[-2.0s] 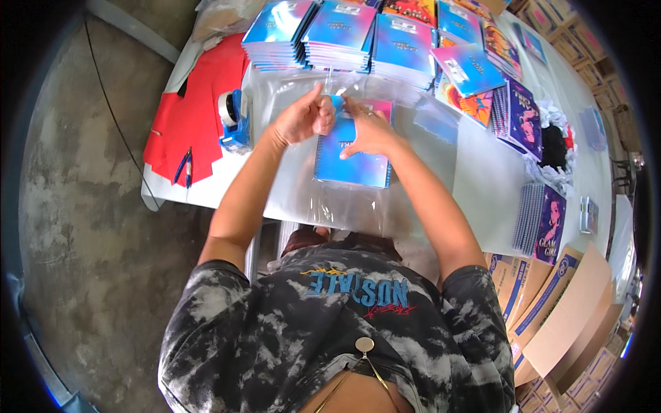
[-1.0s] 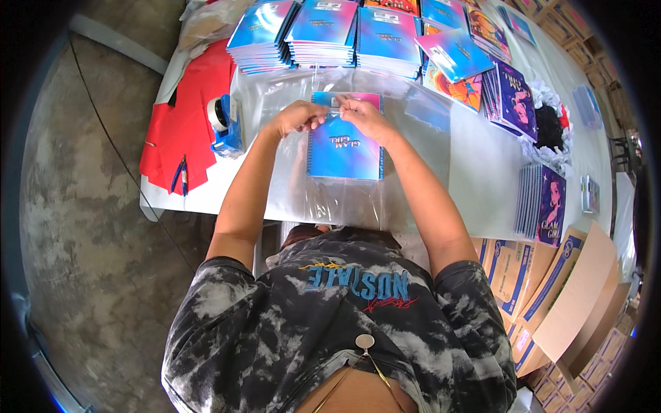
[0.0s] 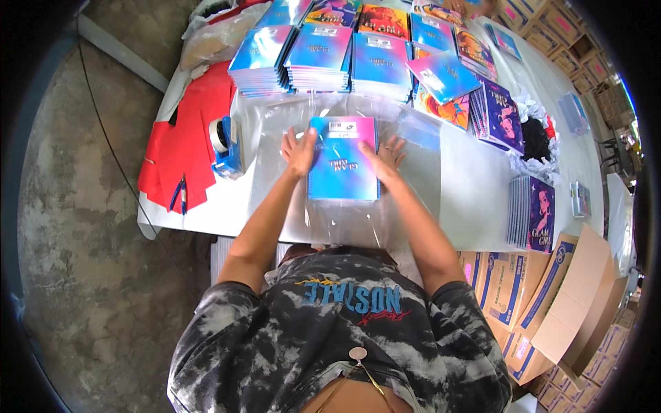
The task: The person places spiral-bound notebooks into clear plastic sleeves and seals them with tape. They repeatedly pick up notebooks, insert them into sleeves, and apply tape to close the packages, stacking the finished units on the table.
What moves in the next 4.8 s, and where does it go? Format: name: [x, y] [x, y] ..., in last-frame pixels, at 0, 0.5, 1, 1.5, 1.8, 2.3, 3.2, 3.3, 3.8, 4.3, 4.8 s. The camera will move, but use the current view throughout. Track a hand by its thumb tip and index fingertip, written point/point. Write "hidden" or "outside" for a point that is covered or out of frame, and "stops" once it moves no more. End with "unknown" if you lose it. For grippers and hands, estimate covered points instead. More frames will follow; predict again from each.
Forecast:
stack of spiral notebooks in a clear plastic sleeve: [343, 159] [339, 132] [338, 122] [336, 125] [335, 133] [331, 134] [311, 126] [328, 118] [318, 122] [309, 126] [317, 120]
left hand: [314, 133]/[292, 129] [304, 124]/[297, 105] [341, 129]/[326, 99] [325, 152]/[341, 137] [211, 154]/[211, 157] [199, 175]/[200, 179] [373, 187]/[381, 195] [301, 147]/[331, 140] [273, 45]/[260, 58] [299, 136]/[289, 121] [303, 114]/[294, 88]
right hand: [362, 143]/[386, 129] [366, 120]/[376, 105] [343, 143]/[338, 119] [349, 136]/[343, 131] [352, 139]/[352, 141] [351, 136]/[351, 141] [312, 124]/[326, 81] [360, 124]/[369, 88] [358, 41]/[359, 47] [314, 111]/[308, 91] [327, 134]/[321, 115]

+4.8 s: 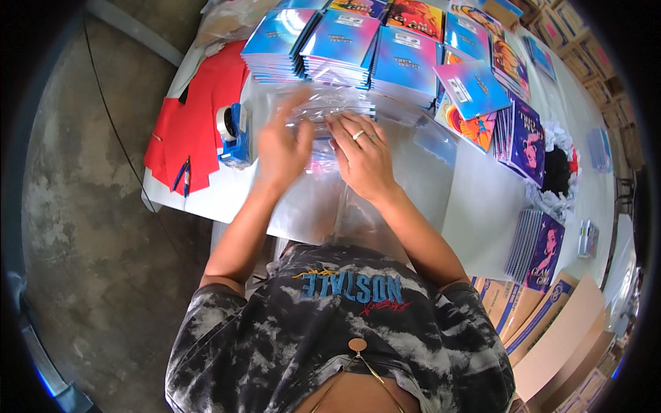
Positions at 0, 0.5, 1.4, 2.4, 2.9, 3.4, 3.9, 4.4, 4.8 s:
stack of spiral notebooks in a clear plastic sleeve: [325, 126] [326, 129] [320, 130] [299, 149] [563, 248] [553, 257] [546, 260] [491, 209] [541, 249]
left hand: [311, 118]/[304, 88] [324, 114]/[329, 99] [220, 176]/[225, 179] [291, 178]/[277, 150] [538, 207]/[564, 205] [513, 170]/[530, 149] [551, 215]/[544, 203] [493, 145]/[501, 163] [542, 170]/[533, 192]
right hand: [335, 141]/[331, 120] [337, 133]/[338, 112] [339, 135]/[342, 143] [331, 159]/[326, 123] [552, 296]/[574, 291] [532, 292]/[548, 299] [543, 293]/[552, 298] [467, 274]/[472, 272] [513, 298]/[538, 307]

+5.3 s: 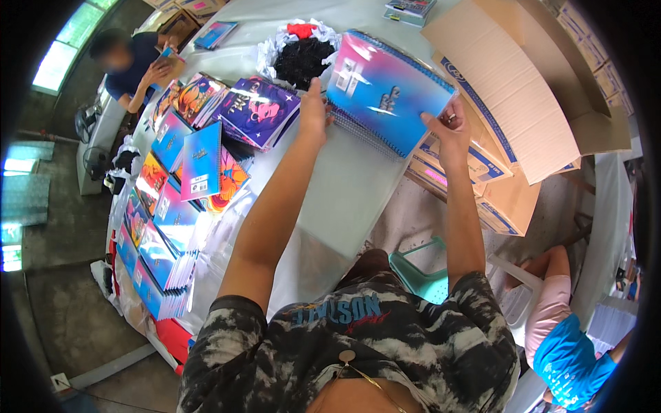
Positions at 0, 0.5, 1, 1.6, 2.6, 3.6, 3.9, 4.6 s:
stack of spiral notebooks in a clear plastic sleeve: [390, 93] [309, 221] [312, 226] [313, 225] [311, 229] [316, 218] [299, 228] [295, 229]
left hand: [317, 81]/[328, 94] [276, 241]/[266, 206] [285, 244]/[284, 235] [285, 243]/[283, 237] [279, 253]/[273, 253] [268, 244]/[310, 251] [286, 270]/[306, 273] [306, 283]/[315, 275]
right hand: [422, 118]/[434, 97] [363, 222]/[348, 227] [333, 192]/[317, 182] [330, 189]/[318, 179] [326, 193]/[315, 181] [270, 180]/[281, 158] [292, 226]/[289, 194] [307, 281]/[306, 279]

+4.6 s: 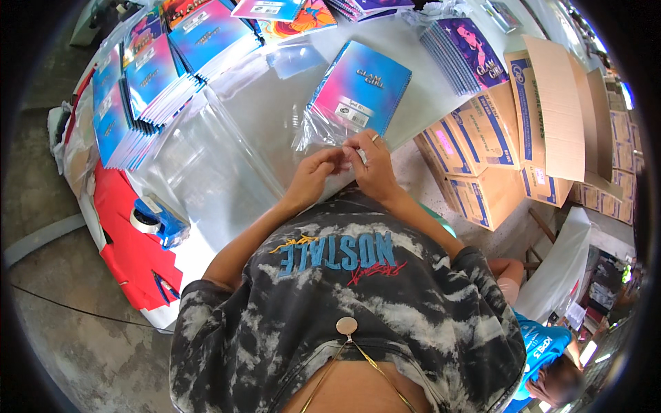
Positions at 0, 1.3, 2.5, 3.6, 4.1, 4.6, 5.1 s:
stack of spiral notebooks in a clear plastic sleeve: [359, 91] [357, 92] [343, 98] [342, 143] [362, 128] [354, 110] [354, 110]
spiral notebook with blue-pink back and orange portrait cover: hidden hidden hidden [339, 147] [304, 168] [162, 191] [254, 65]
left hand: [332, 158]/[342, 154] [340, 162]/[339, 153] [334, 135]/[336, 141] [298, 173]/[306, 193] [250, 196]/[257, 211] [125, 241]/[126, 224] [227, 127]/[237, 114]
right hand: [348, 149]/[349, 147] [383, 63]/[380, 57] [371, 62]/[372, 51] [339, 104]/[328, 114] [318, 109]/[307, 121] [259, 213]/[195, 163] [298, 56]/[288, 41]

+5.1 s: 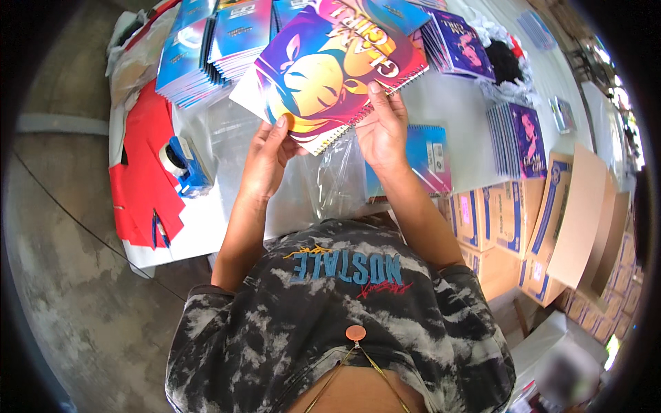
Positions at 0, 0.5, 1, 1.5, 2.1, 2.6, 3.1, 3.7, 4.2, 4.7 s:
stack of spiral notebooks in a clear plastic sleeve: [415, 160] [424, 159] [465, 158] [465, 158] [433, 159] [453, 142] [450, 142] [434, 143] [446, 141] [446, 141]
spiral notebook with blue-pink back and orange portrait cover: [330, 74] [274, 119] [337, 174] [377, 119] [306, 138] [319, 131] [383, 20] [387, 29] stops
purple Glam Girl spiral notebook: [462, 44] [462, 44] [462, 44] [462, 44] [462, 44] [462, 44] [462, 44] [478, 58] [496, 150] [386, 180]
left hand: [281, 118]/[293, 111] [228, 142]/[232, 133] [301, 175]/[294, 176] [280, 163]/[329, 150] [272, 144]/[278, 138] [287, 131]/[292, 126] [366, 24]/[370, 29] [453, 76]/[462, 67] [416, 104]/[402, 68] [331, 179]/[339, 175]
right hand: [373, 85]/[371, 68] [362, 184]/[383, 164] [348, 206]/[380, 142] [397, 142]/[402, 129] [390, 188]/[417, 182] [442, 178]/[446, 175] [425, 184]/[429, 177] [404, 217]/[408, 205] [464, 174]/[473, 159] [381, 201]/[374, 188]

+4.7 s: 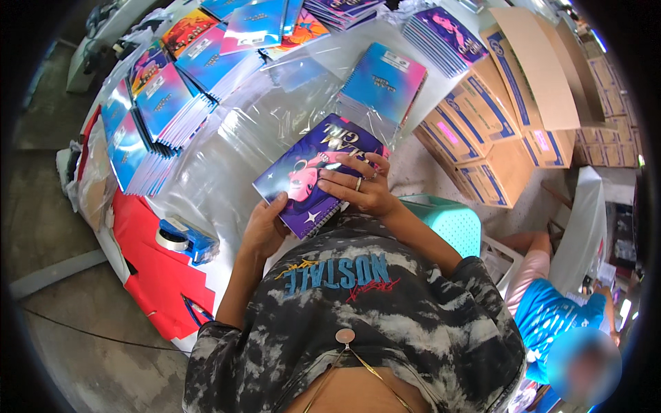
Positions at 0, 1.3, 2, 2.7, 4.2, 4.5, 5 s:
stack of spiral notebooks in a clear plastic sleeve: [383, 85] [388, 84] [398, 74] [390, 96] [256, 121] [244, 123] [250, 119]
purple Glam Girl spiral notebook: [318, 173] [338, 138] [373, 109] [392, 92] hidden hidden hidden
left hand: [284, 193]/[293, 184] [316, 154]/[322, 148] [370, 152]/[375, 166] [345, 127]/[336, 133] [192, 137]/[198, 119] [128, 175]/[131, 138] [248, 136]/[238, 123]
right hand: [339, 186]/[323, 180] [397, 138]/[396, 132] [382, 148]/[381, 144] [420, 134]/[425, 125] [267, 130]/[278, 56] [279, 129]/[310, 71] [260, 101]/[269, 55]

